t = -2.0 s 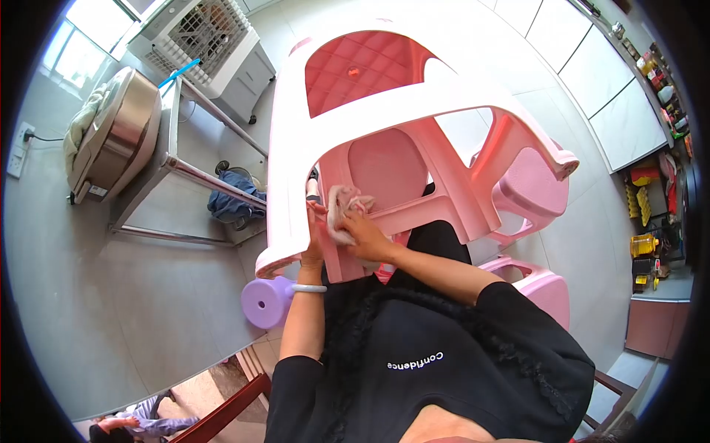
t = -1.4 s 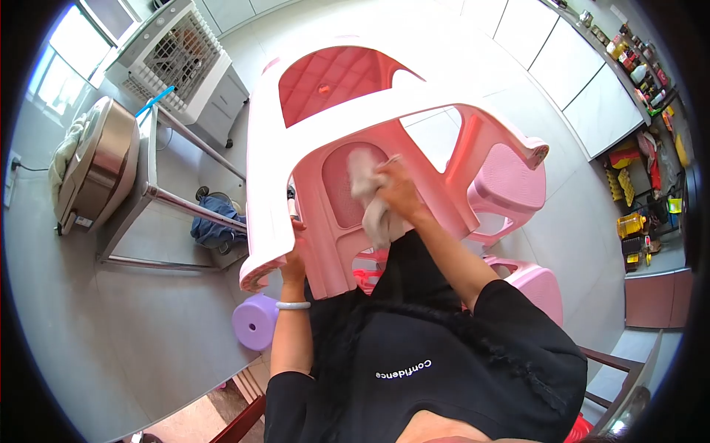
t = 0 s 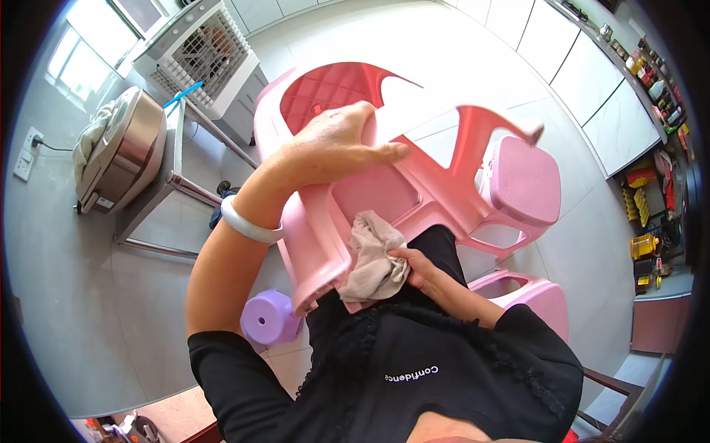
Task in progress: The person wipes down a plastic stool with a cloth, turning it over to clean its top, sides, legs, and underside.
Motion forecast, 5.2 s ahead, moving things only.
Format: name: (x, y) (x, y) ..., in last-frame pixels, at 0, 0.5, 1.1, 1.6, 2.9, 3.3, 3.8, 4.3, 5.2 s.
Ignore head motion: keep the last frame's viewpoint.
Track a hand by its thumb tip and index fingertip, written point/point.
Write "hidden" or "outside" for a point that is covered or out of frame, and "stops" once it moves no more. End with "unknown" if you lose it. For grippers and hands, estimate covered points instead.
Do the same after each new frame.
pink plastic stool: (372, 161) (367, 169) (362, 176) (370, 178) (367, 178) (357, 174) (369, 173) (371, 180) (367, 179)
beige cleaning cloth: (373, 259) (397, 228) (362, 134) hidden (378, 232) (411, 213) (375, 139) (374, 150) (357, 238)
left hand: (403, 149)/(364, 131) (289, 117)/(269, 104) (305, 114)/(277, 96) (300, 113)/(274, 97) (296, 118)/(276, 107) (283, 129)/(272, 116) (290, 119)/(278, 106) (288, 120)/(269, 102) (291, 118)/(275, 106)
right hand: (390, 252)/(381, 248) (410, 215)/(401, 197) (362, 147)/(354, 135) (423, 207)/(420, 191) (349, 269)/(341, 264) (414, 238)/(410, 236) (382, 152)/(378, 143) (403, 185)/(400, 175) (350, 248)/(338, 231)

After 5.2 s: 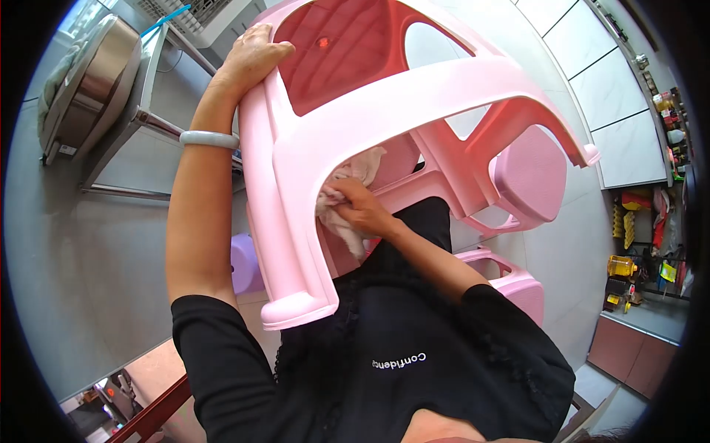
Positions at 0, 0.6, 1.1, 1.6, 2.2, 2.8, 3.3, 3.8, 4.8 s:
beige cleaning cloth: (346, 199) (407, 202) (397, 233) (416, 202) (429, 150) (368, 76) (321, 18) (307, 88) (412, 166)
left hand: (288, 45)/(269, 30) (286, 46)/(266, 26) (301, 38)/(281, 24) (286, 43)/(271, 24) (293, 42)/(276, 23) (286, 51)/(266, 26) unknown
right hand: (337, 210)/(326, 188) (423, 203)/(411, 180) (376, 226)/(368, 215) (427, 192)/(427, 184) (428, 156)/(429, 140) (365, 93)/(369, 69) (329, 21)/(333, 1) (283, 109)/(286, 90) (449, 176)/(455, 156)

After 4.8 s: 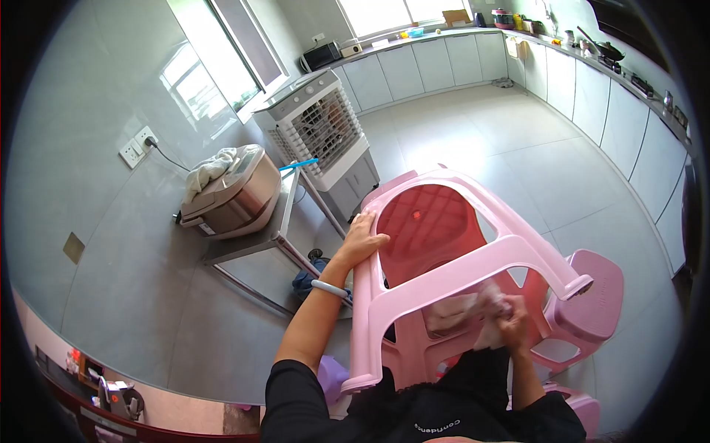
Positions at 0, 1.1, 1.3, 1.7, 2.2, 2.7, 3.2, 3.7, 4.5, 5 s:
pink plastic stool: (444, 277) (445, 279) (446, 277) (460, 255) (454, 236) (461, 252) (457, 261) (451, 255) stops
beige cleaning cloth: (472, 310) (506, 307) (506, 307) (503, 296) (464, 308) (431, 343) (451, 328) (476, 248) (451, 253) (483, 306)
left hand: (386, 237)/(372, 212) (384, 346)/(391, 337) (381, 348)/(387, 345) (366, 259)/(387, 269) (421, 166)/(415, 200) (499, 250)/(459, 242) (419, 223)/(407, 211) (413, 228)/(411, 207) (423, 228)/(411, 218) (424, 228)/(412, 217)
right hand: (498, 316)/(504, 300) (526, 309)/(541, 291) (525, 309)/(541, 291) (521, 293)/(532, 278) (479, 308)/(478, 295) (447, 343)/(437, 339) (467, 327)/(453, 321) (476, 255)/(479, 240) (464, 247)/(470, 239) (483, 315)/(493, 301)

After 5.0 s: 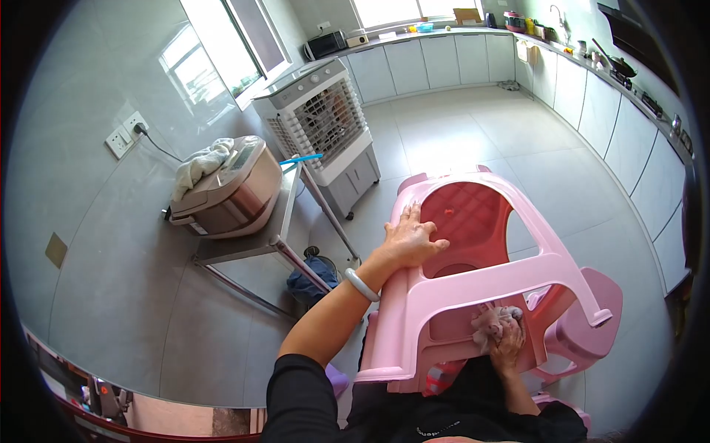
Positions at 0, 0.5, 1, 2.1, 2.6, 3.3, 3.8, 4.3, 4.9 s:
beige cleaning cloth: (493, 324) (459, 255) hidden (502, 318) (442, 332) (495, 302) (464, 257) (424, 270) (464, 266)
right hand: (492, 333)/(503, 319) (462, 255)/(467, 243) (409, 301)/(412, 287) (500, 334)/(504, 323) (427, 350)/(430, 339) (494, 299)/(497, 284) (466, 252)/(477, 242) (401, 275)/(406, 266) (480, 270)/(484, 258)

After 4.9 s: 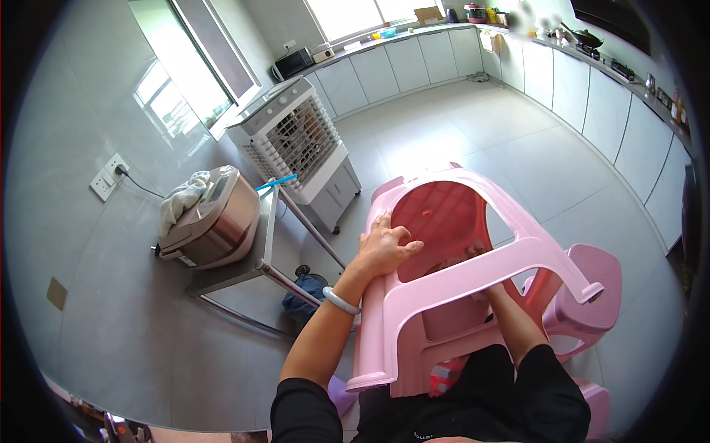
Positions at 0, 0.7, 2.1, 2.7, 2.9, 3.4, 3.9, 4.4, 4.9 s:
beige cleaning cloth: (449, 264) (485, 311) (481, 309) (479, 308) (480, 308) (480, 308) (479, 308) (478, 307) (470, 247)
left hand: (422, 247)/(408, 238) (421, 245)/(409, 236) (377, 281)/(394, 266) (384, 322)/(395, 311) (382, 334)/(397, 316) (381, 326)/(397, 311) (380, 337)/(385, 318) (381, 330)/(385, 314) (409, 333)/(397, 320)
right hand: (466, 265)/(469, 253) (498, 311)/(500, 299) (487, 314)/(492, 298) (487, 314)/(492, 299) (487, 314)/(493, 299) (488, 314)/(493, 299) (487, 315)/(492, 299) (488, 311)/(492, 297) (477, 262)/(479, 248)

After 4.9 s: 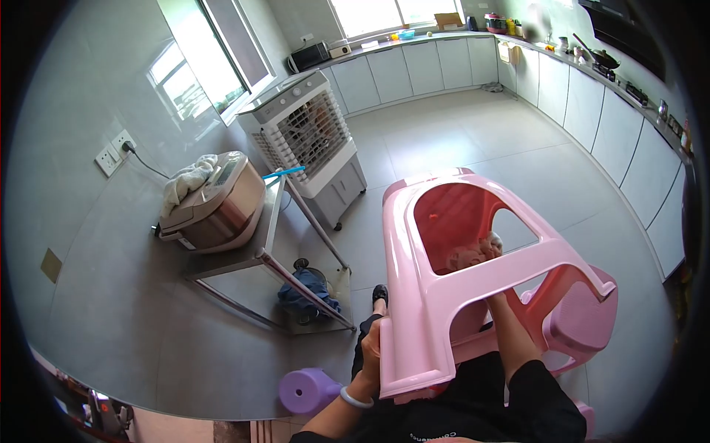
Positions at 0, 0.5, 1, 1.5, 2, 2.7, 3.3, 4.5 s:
beige cleaning cloth: (472, 255) (442, 255) (455, 292) (468, 335) (497, 308) (473, 343) (514, 331) (506, 348)
left hand: (406, 335)/(395, 322) (404, 333)/(397, 320) (404, 336)/(394, 323) (393, 335)/(393, 328) (403, 335)/(398, 326) (407, 333)/(403, 326) (390, 334)/(397, 326) (444, 279)/(432, 270)
right hand: (477, 270)/(481, 257) (428, 271)/(430, 257) (409, 327)/(406, 312) (465, 359)/(460, 349) (495, 327)/(498, 316) (432, 354)/(433, 342) (525, 342)/(534, 325) (515, 345)/(518, 330)

